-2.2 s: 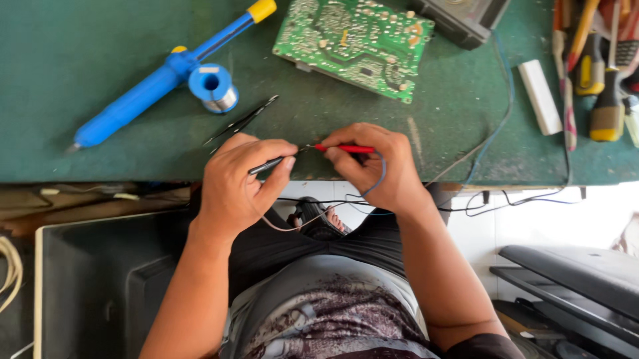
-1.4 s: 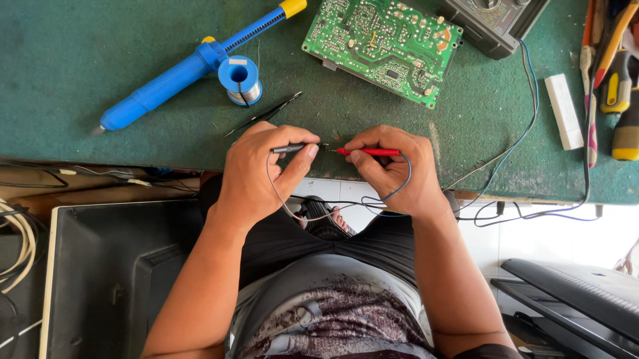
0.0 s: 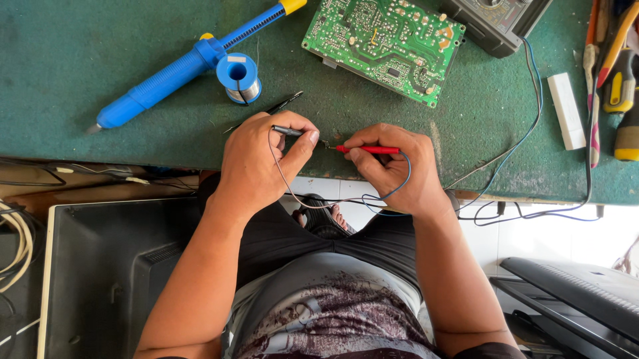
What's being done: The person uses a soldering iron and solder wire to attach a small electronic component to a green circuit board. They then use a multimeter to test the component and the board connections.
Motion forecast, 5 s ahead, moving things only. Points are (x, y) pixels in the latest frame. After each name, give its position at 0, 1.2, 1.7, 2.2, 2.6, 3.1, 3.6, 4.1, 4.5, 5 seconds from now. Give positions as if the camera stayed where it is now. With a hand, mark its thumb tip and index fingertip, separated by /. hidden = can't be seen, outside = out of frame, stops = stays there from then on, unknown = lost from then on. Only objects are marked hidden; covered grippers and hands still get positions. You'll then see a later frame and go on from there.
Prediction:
red multimeter probe: (369, 150) (382, 122) (397, 144) (406, 160) (447, 128) (492, 93) (491, 112) (490, 130) (490, 144) (431, 105)
black multimeter probe: (293, 133) (365, 128) (356, 134) (369, 183) (395, 169) (477, 115) (547, 38) (555, 115) (482, 161) (436, 133)
grey analog multimeter: (496, 18) (496, 18) (496, 18) (496, 18) (496, 18) (496, 18) outside (521, 61) (510, 76) (510, 76)
left hand: (314, 137)/(312, 137) (353, 141)/(361, 104) (352, 145)/(363, 124) (370, 152)/(372, 144) (365, 130)/(363, 123) (349, 115)/(357, 111) (334, 149)/(337, 146) (346, 136)/(344, 134) (364, 112)/(367, 115) (376, 130)/(376, 134)
right hand: (349, 151)/(345, 146) (387, 133)/(385, 115) (392, 146)/(391, 130) (406, 163)/(404, 146) (367, 189)/(408, 121) (464, 119)/(486, 100) (515, 54)/(565, 15) (527, 130)/(566, 92) (458, 165)/(478, 128) (389, 132)/(417, 91)

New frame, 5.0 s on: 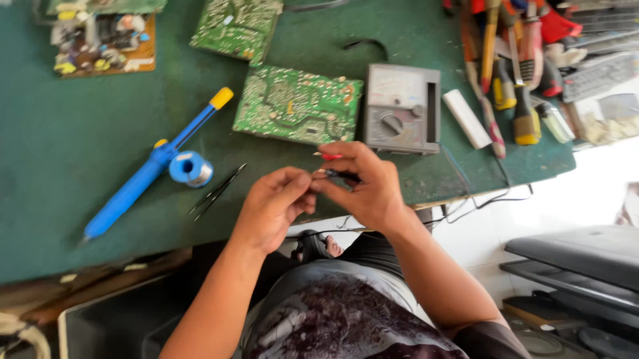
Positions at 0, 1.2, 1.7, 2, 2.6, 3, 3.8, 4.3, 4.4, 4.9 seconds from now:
red multimeter probe: (332, 157) (338, 172) (364, 166) (362, 164) (365, 165) (362, 167) hidden hidden hidden (414, 173)
black multimeter probe: (343, 177) (347, 188) (353, 186) (359, 186) (364, 187) (361, 190) (396, 189) (410, 192) stops
left hand: (307, 180)/(310, 182) (314, 183)/(314, 173) (306, 182)/(305, 175) (308, 184)/(306, 176) (314, 191)/(312, 181) (315, 190)/(314, 183) (311, 156)/(314, 154) (406, 115)/(405, 113) (413, 110)/(412, 110) (421, 113)/(423, 106)
right hand: (308, 184)/(318, 150) (327, 191)/(329, 165) (336, 183)/(335, 171) (336, 180)/(336, 171) (341, 180)/(341, 173) (341, 185)/(343, 178) (376, 183)/(381, 171) (390, 186)/(395, 175) stops

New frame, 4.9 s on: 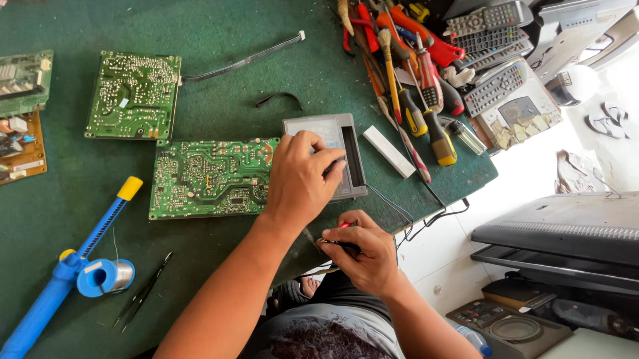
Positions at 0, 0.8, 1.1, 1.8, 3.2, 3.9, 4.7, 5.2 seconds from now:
red multimeter probe: (343, 226) (342, 224) (342, 224) (341, 225) (338, 223) (300, 250) (226, 259) (225, 264)
black multimeter probe: (344, 245) (342, 243) (341, 243) (340, 244) (344, 240) (307, 269) (245, 270) (245, 272)
tiny black electronic component: hidden hidden hidden hidden hidden (240, 252) (203, 265) (216, 266)
left hand: (340, 161)/(340, 154) (339, 160)/(337, 152) (340, 160)/(338, 151) (342, 160)/(336, 154) (307, 138)/(296, 131) (231, 258)/(234, 247) (197, 267)/(199, 262) (209, 268)/(211, 263)
right hand: (323, 244)/(323, 232) (323, 242)/(325, 233) (323, 242)/(326, 232) (323, 241)/(325, 232) (324, 242)/(328, 211) (290, 281)/(286, 245) (225, 273)/(219, 256) (222, 273)/(220, 259)

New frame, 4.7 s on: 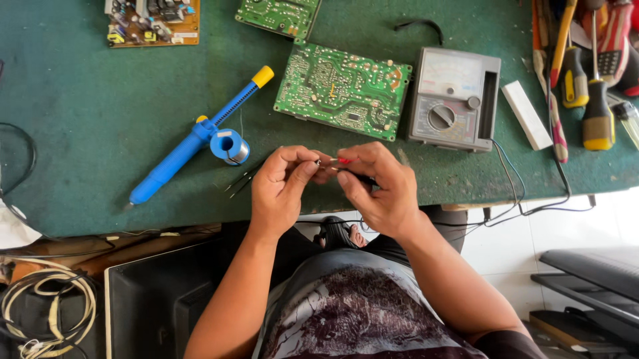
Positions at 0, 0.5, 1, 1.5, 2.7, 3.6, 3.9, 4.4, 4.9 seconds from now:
tiny black electronic component: (318, 163) (328, 168) stops
left hand: (314, 162)/(316, 159) (323, 167)/(325, 164) (324, 168)/(326, 164) (323, 168)/(327, 165) (317, 161)/(325, 168) stops

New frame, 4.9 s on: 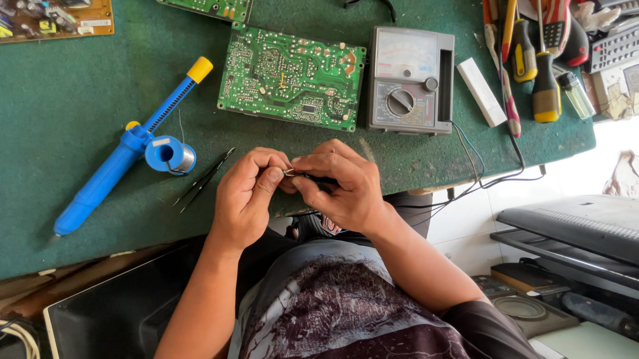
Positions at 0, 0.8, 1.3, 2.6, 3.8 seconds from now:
tiny black electronic component: (285, 172) (273, 160) (274, 159) (286, 173) (289, 176)
left hand: (275, 166)/(284, 174) (261, 162)/(269, 161) (262, 161)/(268, 161) (276, 168)/(285, 173) (279, 169)/(286, 175)

